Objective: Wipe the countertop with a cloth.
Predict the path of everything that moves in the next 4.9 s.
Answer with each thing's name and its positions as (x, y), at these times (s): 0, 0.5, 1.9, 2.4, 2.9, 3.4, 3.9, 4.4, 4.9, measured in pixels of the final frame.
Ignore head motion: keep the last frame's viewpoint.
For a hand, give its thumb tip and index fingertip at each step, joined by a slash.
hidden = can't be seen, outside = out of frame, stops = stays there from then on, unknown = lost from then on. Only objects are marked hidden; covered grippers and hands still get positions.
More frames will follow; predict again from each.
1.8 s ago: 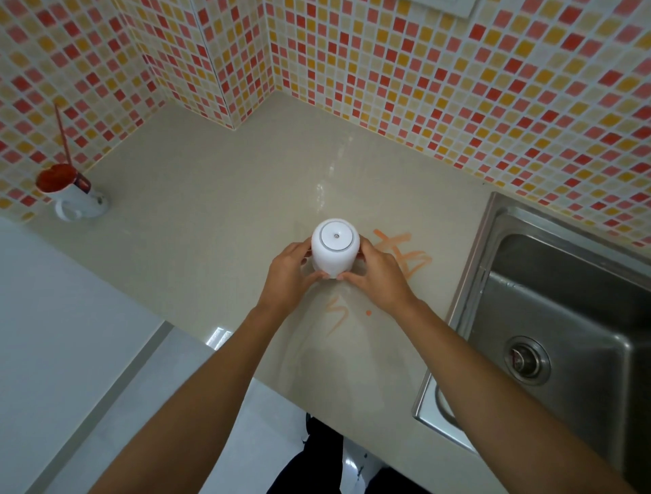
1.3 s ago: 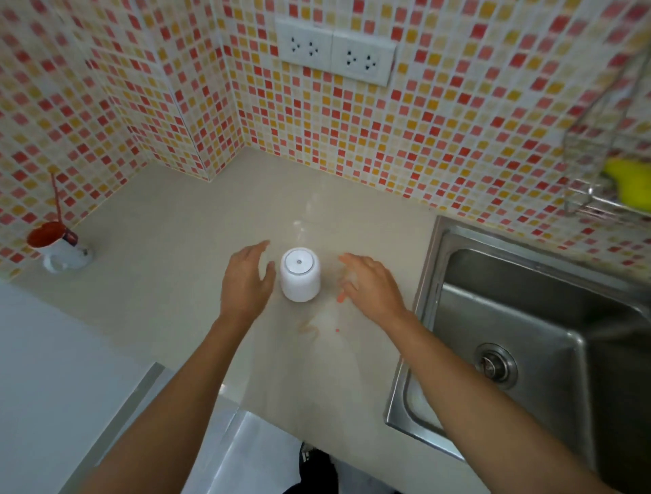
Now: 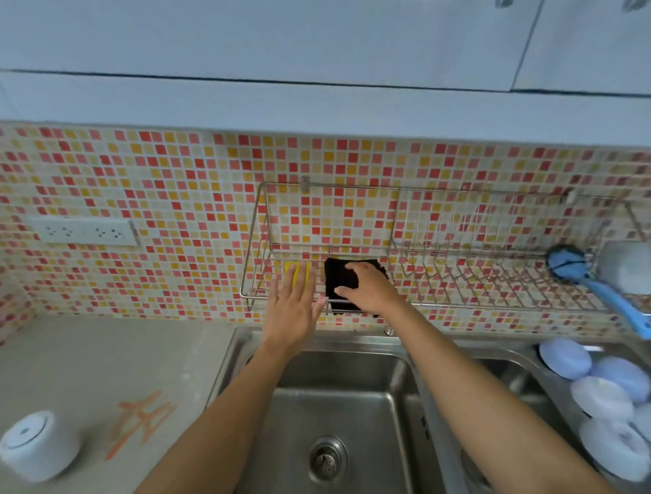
white cup with lid: (40, 445) (40, 445) (40, 445) (28, 432) (18, 435) (12, 429) outside (3, 428) (3, 434)
black cloth: (351, 284) (347, 277) (133, 479) outside outside outside (115, 453) (140, 437) (150, 395)
left hand: (325, 297)/(310, 264) (323, 300)/(304, 268) (43, 477)/(10, 457) (55, 445)/(9, 421) (36, 444)/(16, 426) (40, 444)/outside (26, 445)/outside (32, 440)/outside (34, 445)/outside
right hand: (333, 288)/(346, 262) (350, 281)/(346, 279) outside outside/(87, 478) outside/(80, 482) outside/(70, 478) (77, 464)/(107, 428) (102, 447)/(129, 414) (113, 398)/(142, 375)

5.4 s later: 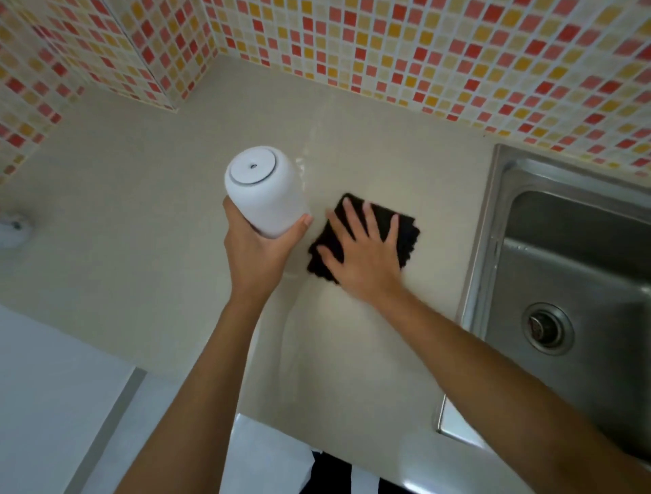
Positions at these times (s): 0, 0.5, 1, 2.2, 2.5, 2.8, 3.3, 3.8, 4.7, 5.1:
white cup with lid: (264, 190) (284, 187) (238, 211) (256, 185) (213, 181) (232, 188) (254, 178) (301, 189) (375, 214) (384, 243)
black cloth: (363, 240) (379, 334) (361, 232) (368, 196) (309, 281) (406, 185) (320, 322) (388, 283) (443, 348) (494, 318)
left hand: (310, 219)/(249, 182) (325, 217)/(264, 178) (286, 235)/(222, 201) (304, 210)/(242, 180) (263, 203)/(198, 176) (280, 215)/(218, 180) (302, 204)/(237, 167) (345, 216)/(281, 177) (409, 246)/(348, 202) (413, 279)/(357, 224)
right hand: (322, 249)/(334, 216) (339, 342)/(355, 299) (325, 237)/(344, 204) (332, 198)/(346, 170) (274, 305)/(270, 264) (370, 176)/(386, 151) (281, 358)/(278, 301) (339, 298)/(361, 253) (439, 297)/(433, 315) (482, 287)/(492, 283)

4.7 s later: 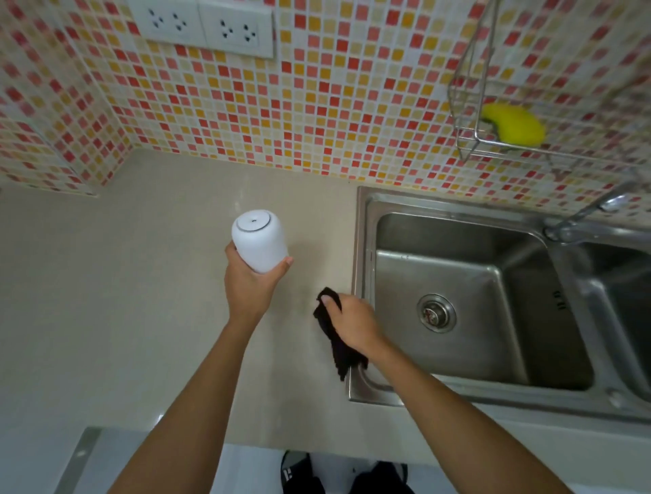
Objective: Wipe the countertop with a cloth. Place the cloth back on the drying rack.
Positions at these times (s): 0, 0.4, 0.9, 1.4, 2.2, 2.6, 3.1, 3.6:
white cup with lid: (259, 240) (274, 261) (273, 271) stops
black cloth: (340, 333) (370, 301) (382, 307) (419, 305) outside outside (594, 134) (577, 145)
left hand: (290, 259)/(244, 238) (303, 284)/(257, 253) (301, 294)/(255, 262) (360, 311)/(353, 292) outside outside (581, 93)/(579, 94) (553, 122)/(525, 87)
right hand: (324, 293)/(327, 310) (352, 280)/(362, 277) (375, 279)/(380, 275) (428, 280)/(417, 276) outside outside (635, 105)/(634, 98) (577, 142)/(568, 118)

